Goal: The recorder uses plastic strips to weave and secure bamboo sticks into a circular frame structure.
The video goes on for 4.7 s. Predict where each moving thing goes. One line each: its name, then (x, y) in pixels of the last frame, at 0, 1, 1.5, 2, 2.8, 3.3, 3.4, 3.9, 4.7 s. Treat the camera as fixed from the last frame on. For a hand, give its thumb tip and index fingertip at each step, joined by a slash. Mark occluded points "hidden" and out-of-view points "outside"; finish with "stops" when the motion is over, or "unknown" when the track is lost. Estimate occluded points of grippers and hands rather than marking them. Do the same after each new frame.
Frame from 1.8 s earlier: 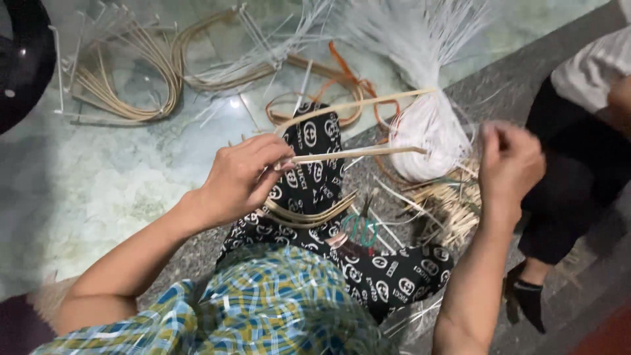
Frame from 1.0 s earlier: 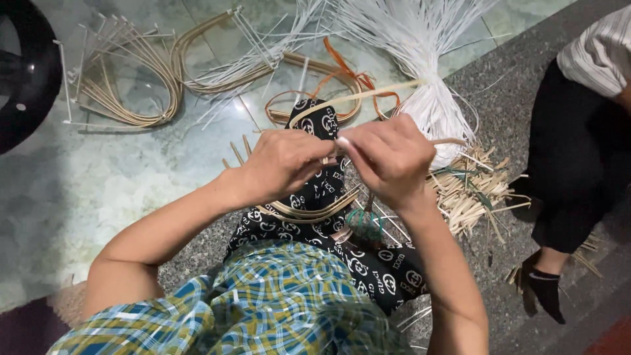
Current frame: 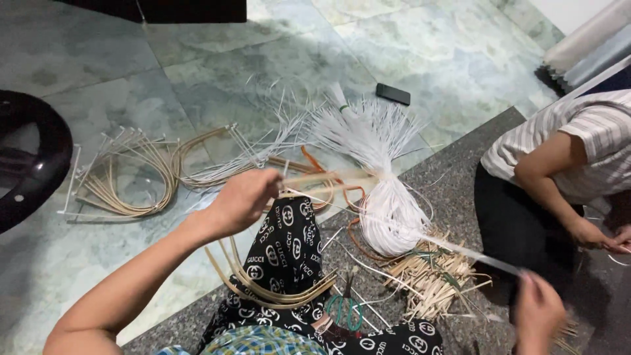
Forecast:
bent bamboo frame with crossbar: (306, 182) (431, 232) (426, 297) (416, 271) (429, 302) (421, 316) (425, 305) (424, 289) (378, 238)
white plastic strip: (424, 237) (406, 250) (440, 260) (495, 278) (402, 281) (428, 272) (388, 288) (379, 271) (417, 289)
left hand: (277, 191)/(279, 180) (393, 238)/(399, 229) (383, 275)/(388, 269) (380, 264)/(388, 262) (384, 278)/(399, 272) (374, 287)/(392, 282) (377, 278)/(392, 275) (386, 262)/(397, 264) (363, 251)/(384, 244)
right hand: (520, 272)/(522, 271) (407, 268)/(414, 250) (474, 251)/(472, 249) (511, 282)/(499, 277) (421, 280)/(417, 281) (477, 256)/(462, 258) (411, 293)/(401, 297) (405, 321)/(391, 321) (428, 322)/(423, 321)

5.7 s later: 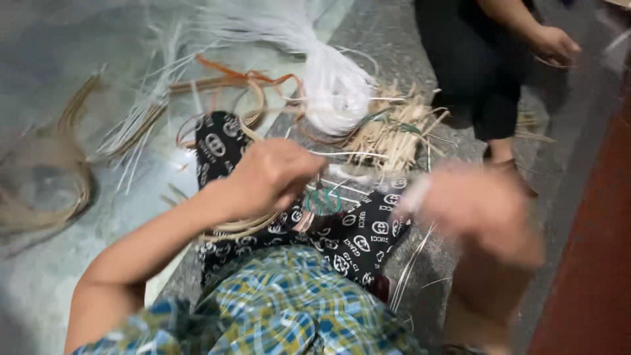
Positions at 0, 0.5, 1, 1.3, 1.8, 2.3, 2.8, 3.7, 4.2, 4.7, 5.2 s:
bent bamboo frame with crossbar: (330, 173) (318, 161) (290, 158) (280, 157) (162, 96) (378, 153) (371, 194) (354, 157) (355, 156) (362, 158) (346, 142)
white plastic strip: (380, 187) (360, 161) (284, 195) (265, 209) (324, 176) (372, 169) (373, 173) (355, 195) (352, 204) (379, 213) (338, 184)
left hand: (302, 182)/(320, 168) (294, 177)/(308, 162) (251, 177)/(258, 150) (244, 202)/(258, 169) (147, 129)/(146, 120) (350, 164)/(362, 150) (345, 192)/(347, 182) (319, 174)/(341, 152) (329, 169)/(341, 154) (345, 169)/(347, 153) (317, 155)/(331, 138)
right hand: (394, 208)/(379, 210) (399, 164)/(392, 168) (295, 226)/(301, 246) (272, 239)/(278, 257) (488, 236)/(487, 232) (391, 194)/(393, 175) (410, 154)/(406, 150) (374, 216)/(363, 215) (357, 243)/(356, 253) (488, 201)/(477, 209) (352, 213)/(346, 220)

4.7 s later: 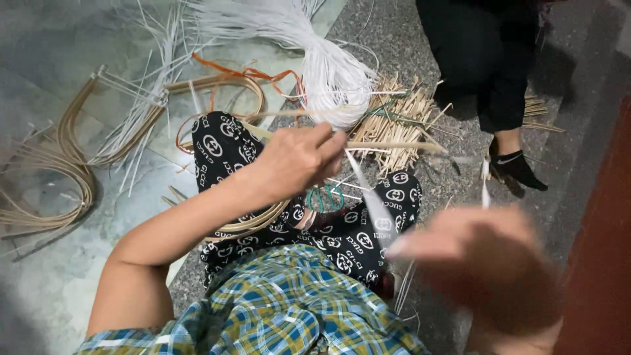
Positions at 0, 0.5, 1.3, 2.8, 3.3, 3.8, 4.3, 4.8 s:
bent bamboo frame with crossbar: (355, 145) (335, 129) (356, 179) (301, 130) (434, 219) (411, 221) (403, 208) (401, 211)
white plastic strip: (373, 202) (334, 173) (405, 152) (385, 207) (406, 243) (429, 207) (425, 202) (422, 198)
left hand: (338, 157)/(338, 140) (306, 145)/(319, 126) (328, 181)/(340, 164) (284, 141)/(289, 130) (403, 219)/(423, 212) (393, 215)/(404, 204) (383, 205)/(394, 194) (377, 207)/(391, 196)
right hand: (488, 182)/(476, 192) (350, 202)/(344, 210) (430, 131)/(414, 143) (494, 280)/(494, 274) (419, 244)/(422, 229) (455, 207)/(448, 207) (442, 206)/(429, 207) (434, 206)/(421, 206)

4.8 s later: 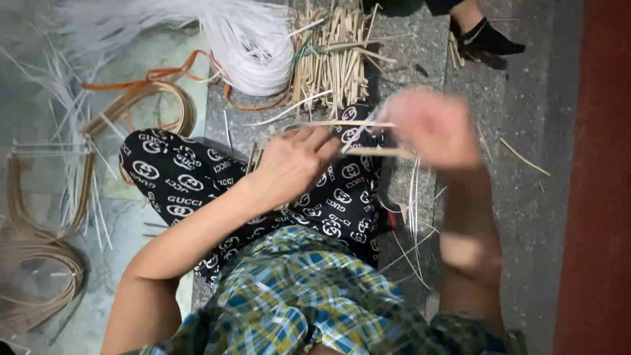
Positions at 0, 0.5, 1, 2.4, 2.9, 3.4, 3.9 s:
bent bamboo frame with crossbar: (350, 151) (346, 158) (339, 157) (341, 160) (346, 159) (328, 148) (329, 158)
white plastic strip: (362, 128) (366, 123) (356, 116) (361, 133) (361, 137) (341, 162) (344, 136)
left hand: (324, 158)/(333, 140) (328, 161)/(329, 151) (323, 162)/(320, 150) (325, 168)/(331, 153) (327, 169)/(337, 152) (320, 164)/(325, 149) (326, 170)/(326, 156)
right hand: (377, 132)/(365, 137) (383, 118)/(384, 124) (385, 106)/(377, 119) (386, 134)/(382, 149) (381, 137)/(378, 149) (345, 177)/(340, 164) (357, 121)/(353, 125)

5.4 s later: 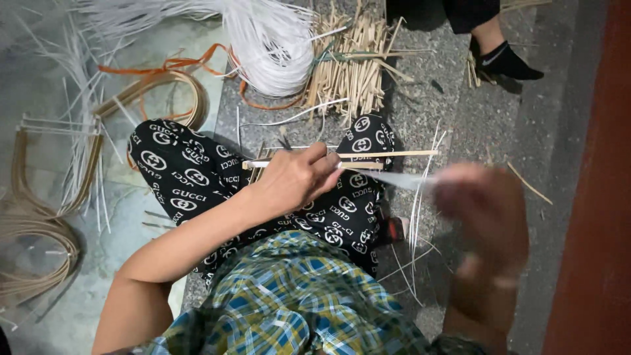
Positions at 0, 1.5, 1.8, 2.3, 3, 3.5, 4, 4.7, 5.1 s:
bent bamboo frame with crossbar: (340, 164) (326, 151) (326, 149) (319, 144) (316, 149) (321, 153) (321, 154) (299, 143) (303, 143)
white plastic strip: (394, 178) (373, 163) (367, 165) (355, 176) (358, 148) (361, 156) (361, 159) (334, 187) (369, 211)
left hand: (338, 176)/(333, 164) (343, 174)/(349, 164) (344, 179)/(351, 161) (328, 172)/(342, 152) (337, 177)/(337, 164) (341, 184)/(342, 172) (340, 187)/(344, 172) (320, 168)/(335, 150) (338, 177)/(338, 165)
right hand: (430, 168)/(427, 180) (396, 159)/(386, 168) (385, 170)/(375, 180) (366, 185)/(356, 192) (375, 122)/(378, 135) (380, 139)/(376, 147) (382, 139)/(376, 147) (339, 210)/(335, 218) (354, 170)/(353, 179)

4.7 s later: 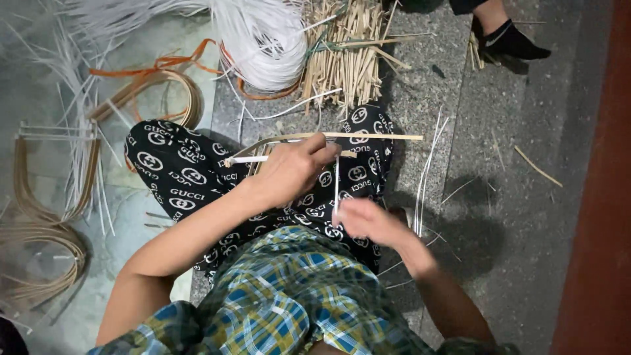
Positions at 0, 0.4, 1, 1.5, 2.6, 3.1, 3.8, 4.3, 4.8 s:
bent bamboo frame with crossbar: (301, 143) (304, 143) (308, 151) (305, 148) (297, 151) (299, 152) (300, 163) (301, 159) (324, 185)
white plastic strip: (337, 185) (374, 209) (367, 146) (345, 197) (349, 179) (346, 196) (344, 183) (351, 191) (394, 191)
left hand: (323, 167)/(336, 149) (340, 176)/(340, 164) (349, 180)/(346, 167) (326, 175)/(344, 157) (329, 179)/(340, 165) (336, 180)/(343, 173) (335, 192)/(332, 192) (341, 177)/(344, 174) (364, 169)/(374, 168)
right hand: (343, 209)/(339, 217) (357, 167)/(356, 176) (392, 128)/(385, 142) (353, 223)/(344, 233) (358, 186)/(349, 184) (350, 210)/(352, 224) (353, 177)/(357, 177) (355, 208)/(359, 217) (390, 178)/(382, 167)

